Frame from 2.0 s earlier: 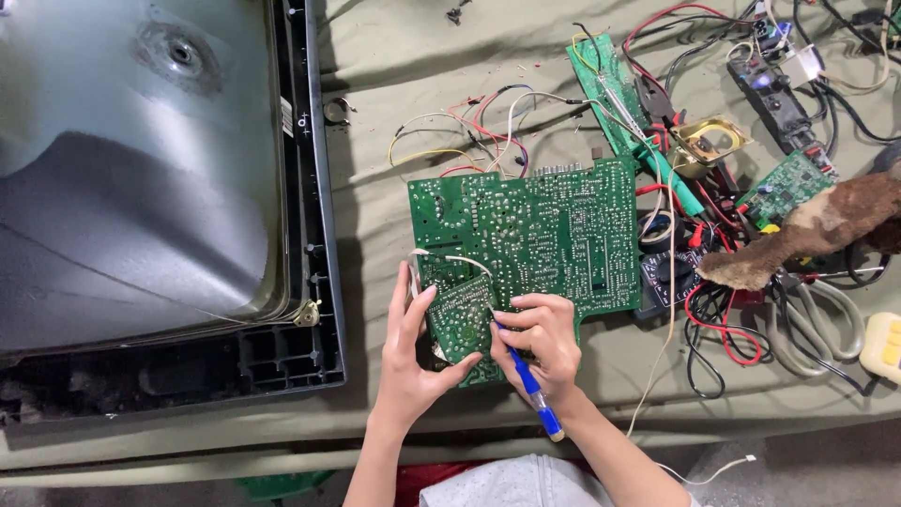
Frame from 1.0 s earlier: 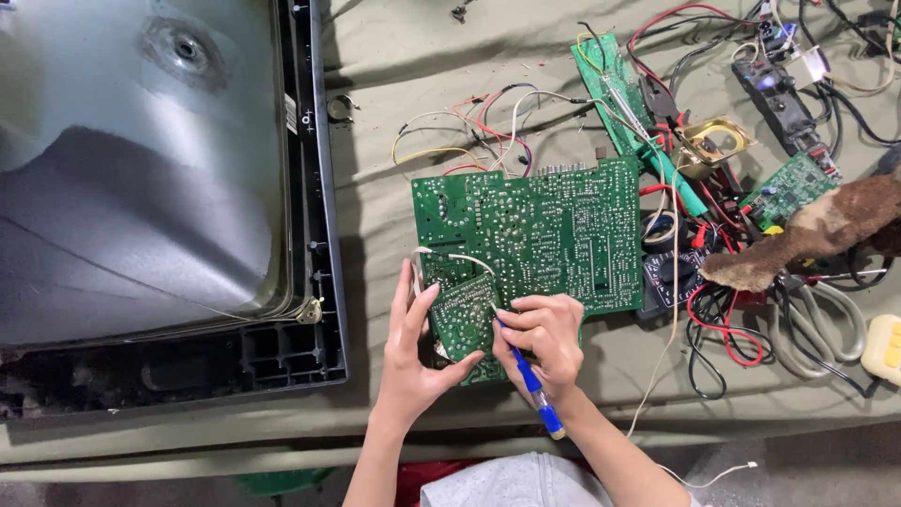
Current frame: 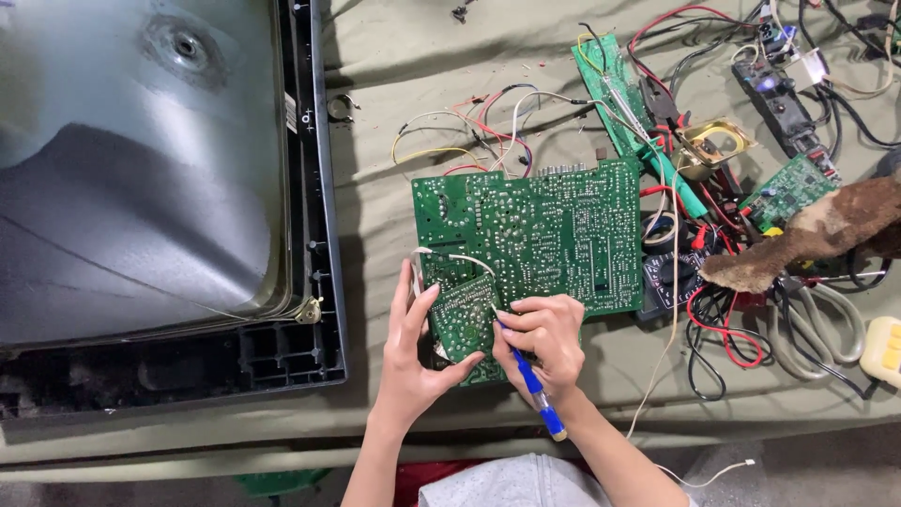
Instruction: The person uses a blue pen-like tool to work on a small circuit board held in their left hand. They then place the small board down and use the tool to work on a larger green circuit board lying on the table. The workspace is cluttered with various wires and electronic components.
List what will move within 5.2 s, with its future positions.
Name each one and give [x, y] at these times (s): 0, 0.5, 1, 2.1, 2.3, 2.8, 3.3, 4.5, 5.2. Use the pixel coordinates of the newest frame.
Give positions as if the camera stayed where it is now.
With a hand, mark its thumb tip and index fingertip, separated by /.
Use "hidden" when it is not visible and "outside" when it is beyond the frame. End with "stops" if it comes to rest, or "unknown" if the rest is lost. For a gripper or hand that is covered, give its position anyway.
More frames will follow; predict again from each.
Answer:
blue pen-like tester screwdriver: [531, 380] [529, 381] [532, 378] [531, 376] [547, 381] [522, 378] [571, 390] [544, 368] [543, 371]
right hand: [495, 321]/[506, 339] [494, 324]/[505, 342] [498, 321]/[507, 338] [500, 319]/[509, 336] [513, 322]/[526, 341] [495, 333]/[490, 289] [544, 339]/[544, 312] [503, 320]/[517, 333] [501, 323]/[513, 333]

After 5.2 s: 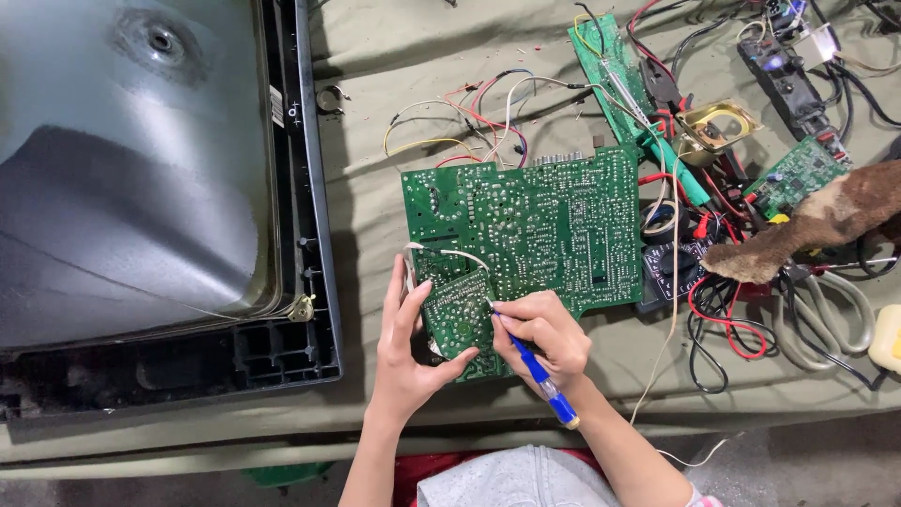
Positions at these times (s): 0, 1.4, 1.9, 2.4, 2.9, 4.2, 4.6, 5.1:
blue pen-like tester screwdriver: [536, 369] [519, 372] [528, 373] [533, 372] [537, 374] [533, 374] [531, 374] [523, 382]

